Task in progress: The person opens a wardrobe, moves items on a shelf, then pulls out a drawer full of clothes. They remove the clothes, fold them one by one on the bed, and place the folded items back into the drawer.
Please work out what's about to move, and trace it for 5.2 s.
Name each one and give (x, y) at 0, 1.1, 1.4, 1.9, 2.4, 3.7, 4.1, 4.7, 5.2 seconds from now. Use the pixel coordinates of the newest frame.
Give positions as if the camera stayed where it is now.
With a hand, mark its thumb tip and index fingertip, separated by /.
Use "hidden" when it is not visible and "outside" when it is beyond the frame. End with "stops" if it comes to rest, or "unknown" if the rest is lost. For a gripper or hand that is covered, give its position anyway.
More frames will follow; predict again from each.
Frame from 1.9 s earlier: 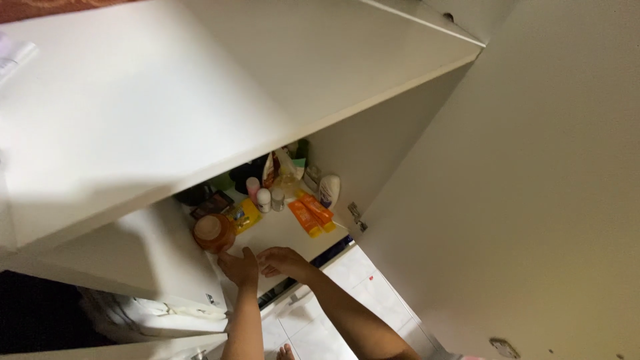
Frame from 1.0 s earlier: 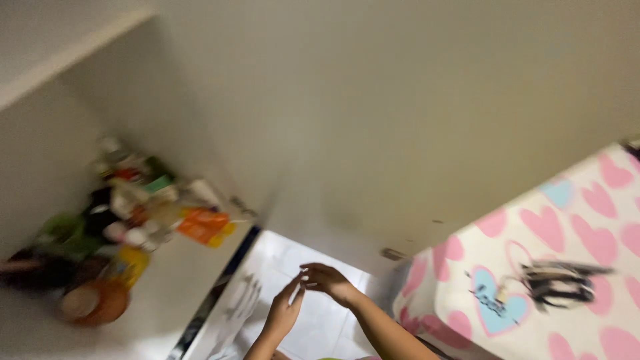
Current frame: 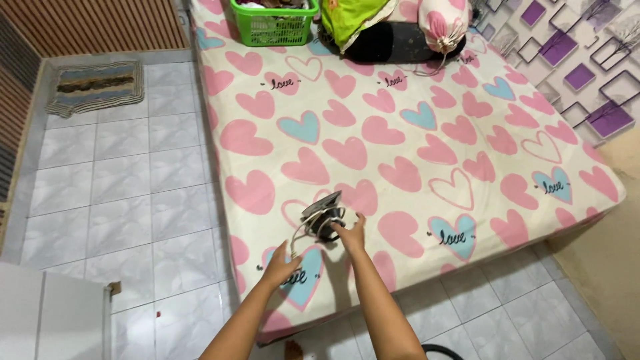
clothes iron with cord: (323, 218) (221, 351) outside outside outside outside stops
left hand: (302, 257)/(286, 238) outside/(191, 353) outside outside outside outside outside outside outside
right hand: (332, 222)/(359, 210) (253, 338)/(244, 304) outside outside outside outside outside outside outside

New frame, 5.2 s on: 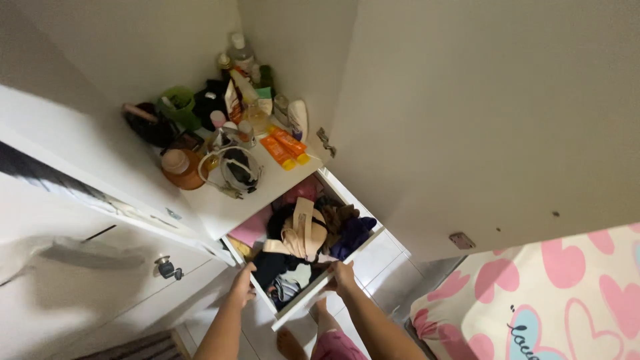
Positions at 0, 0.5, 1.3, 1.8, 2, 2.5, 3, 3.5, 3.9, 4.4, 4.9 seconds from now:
white drawer: (300, 245) (309, 271) outside outside outside outside outside outside outside stops
beige bra: (302, 233) (302, 233) (302, 233) (302, 233) (302, 233) (302, 233) (302, 233) (302, 233) (302, 233) outside outside
black bra: (270, 264) (270, 264) (270, 264) (270, 264) (270, 264) (270, 264) (270, 264) (270, 264) (270, 264) outside outside
brown garment: (338, 217) (338, 217) (338, 217) (338, 217) (338, 217) (338, 217) (338, 217) (338, 217) (338, 217) outside outside
crumpled purple underwear: (353, 235) (353, 235) (353, 235) (353, 235) (353, 235) (353, 235) (353, 235) (353, 235) (353, 235) outside outside
white and grey bra bundle: (290, 283) (290, 283) (290, 283) (290, 283) (290, 283) (290, 283) (290, 283) (290, 283) (290, 283) outside outside
left hand: (256, 261)/(256, 267) (264, 291)/(263, 296) outside outside outside (531, 328)/(515, 330) (550, 307)/(528, 303) (556, 302)/(541, 280) outside/(626, 318) outside/(603, 324) (588, 347)/(618, 324)
right hand: (332, 268)/(342, 259) (346, 296)/(353, 290) outside outside outside outside outside outside outside outside/(631, 347) outside

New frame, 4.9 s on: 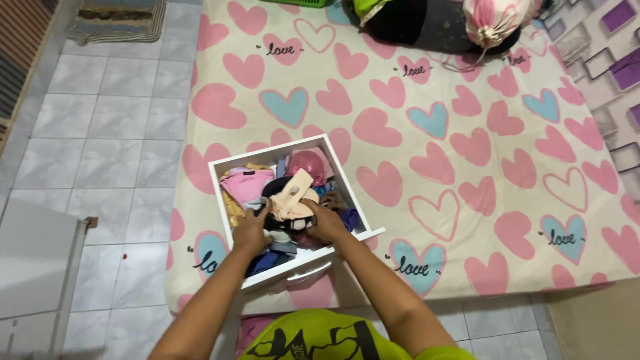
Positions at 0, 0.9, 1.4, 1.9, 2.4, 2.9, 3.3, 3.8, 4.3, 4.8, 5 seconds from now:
beige bra: (293, 199) (429, 154) (426, 124) stops
black bra: (275, 190) (403, 136) (391, 115) stops
brown garment: (332, 203) (450, 195) stops
crumpled purple underwear: (348, 218) (440, 227) (435, 229) stops
white and grey bra bundle: (280, 240) (375, 181) (387, 182) stops
pink lace and teal bra bundle: hidden (430, 174) (420, 186) stops
shiny pink bra stack: (307, 164) (307, 164) (300, 185) (300, 191) (296, 191) (316, 184) (366, 183) (355, 204) (319, 169) (317, 160) (321, 161)
light pink and yellow bra stack: (246, 186) (246, 186) (241, 212) (248, 221) (252, 220) (245, 202) (260, 194) (306, 192) hidden hidden hidden
left hand: (269, 241)/(269, 204) (322, 175)/(314, 153) (251, 203)/(225, 213) (257, 213)/(227, 221) (259, 218)/(250, 213) (249, 201)/(244, 196) (267, 185)/(260, 179) (309, 176)/(295, 183) (276, 176)/(270, 184) (314, 162)/(295, 156) (317, 167)/(302, 161)
right hand: (308, 231)/(302, 199) (383, 196)/(388, 174) (305, 189)/(318, 174) (307, 188)/(308, 188) (301, 184)/(306, 182) (327, 180)/(329, 174) (383, 179)/(378, 174) (378, 202)/(371, 197) (325, 168)/(335, 161) (322, 169)/(345, 152) (317, 168)/(320, 150)

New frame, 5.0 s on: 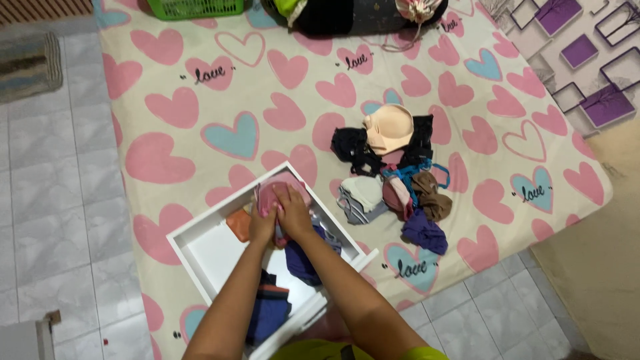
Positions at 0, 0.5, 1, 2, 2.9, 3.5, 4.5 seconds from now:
white and grey bra bundle: (362, 198) (362, 198) (356, 197) (385, 214) (330, 205) (284, 267) outside
pink lace and teal bra bundle: (398, 193) (398, 193) (398, 193) (398, 193) (391, 174) (343, 236) (249, 257)
shiny pink bra stack: (280, 196) (271, 211) (270, 204) (287, 215) stops
left hand: (277, 203)/(260, 196) (278, 220)/(254, 202) (275, 209)/(226, 203) (332, 219)/(324, 211) (286, 219)/(277, 211) (229, 250)/(250, 229) outside/(70, 314)
right hand: (277, 205)/(275, 185) (277, 217)/(276, 195) (355, 190)/(360, 199) (349, 212)/(351, 196) (383, 188)/(383, 187) (357, 240)/(337, 224) (278, 254)/(269, 238)

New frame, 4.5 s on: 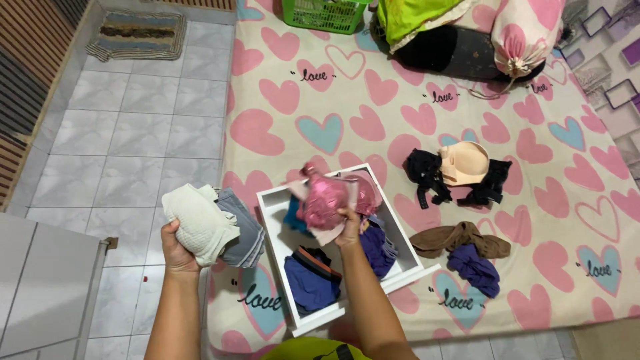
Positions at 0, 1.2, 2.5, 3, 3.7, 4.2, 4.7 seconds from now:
white and grey bra bundle: (208, 225) (298, 206) (296, 199) (317, 179) stops
pink lace and teal bra bundle: (322, 202) hidden (279, 213) stops
folded purple underwear: (376, 248) (376, 248) (376, 248) (382, 227) (358, 201) (399, 181) (472, 216)
dark grey underwear: hidden hidden hidden hidden (415, 221) (415, 221) (369, 232)
left hand: (175, 220)/(195, 198) (305, 200)/(284, 169) (314, 221)/(305, 191) (364, 249)/(374, 221) (326, 200)/(336, 198) (361, 163)/(366, 165) (356, 220)/(348, 230)
right hand: (340, 211)/(333, 198) (318, 222)/(320, 224) (320, 223)/(318, 218) (389, 218)/(385, 214) (407, 194)/(391, 195) (399, 179)/(383, 167) (474, 208)/(461, 207)

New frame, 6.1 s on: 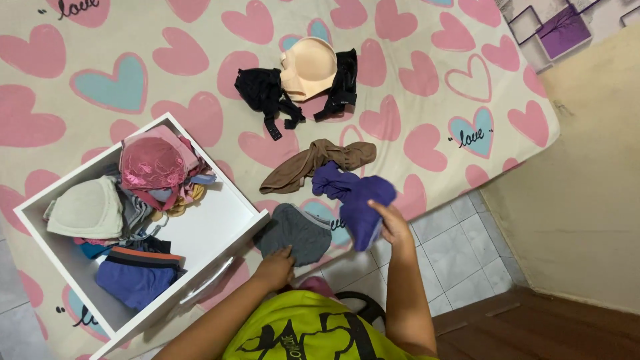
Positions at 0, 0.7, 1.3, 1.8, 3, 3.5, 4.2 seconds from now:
shiny pink bra stack: (155, 166) (155, 166) (155, 166) (155, 166) (155, 166) (155, 166) (163, 115)
folded purple underwear: (366, 208) (287, 242) (308, 234) (199, 188) (198, 188) (200, 191) (212, 191)
blue underwear stack with orange waistband: (138, 275) (138, 275) (138, 275) (138, 275) (128, 235) (145, 234) (115, 233)
left hand: (291, 273)/(293, 260) (277, 262)/(280, 267) (309, 240)/(308, 234) (181, 193)/(184, 193) (157, 244)/(131, 215) (172, 233)/(165, 222) (193, 144)/(168, 108)
right hand: (372, 202)/(366, 198) (290, 236)/(288, 220) (321, 224)/(318, 223) (214, 172)/(221, 178) (201, 203)/(199, 188) (208, 175)/(212, 170) (257, 122)/(271, 97)

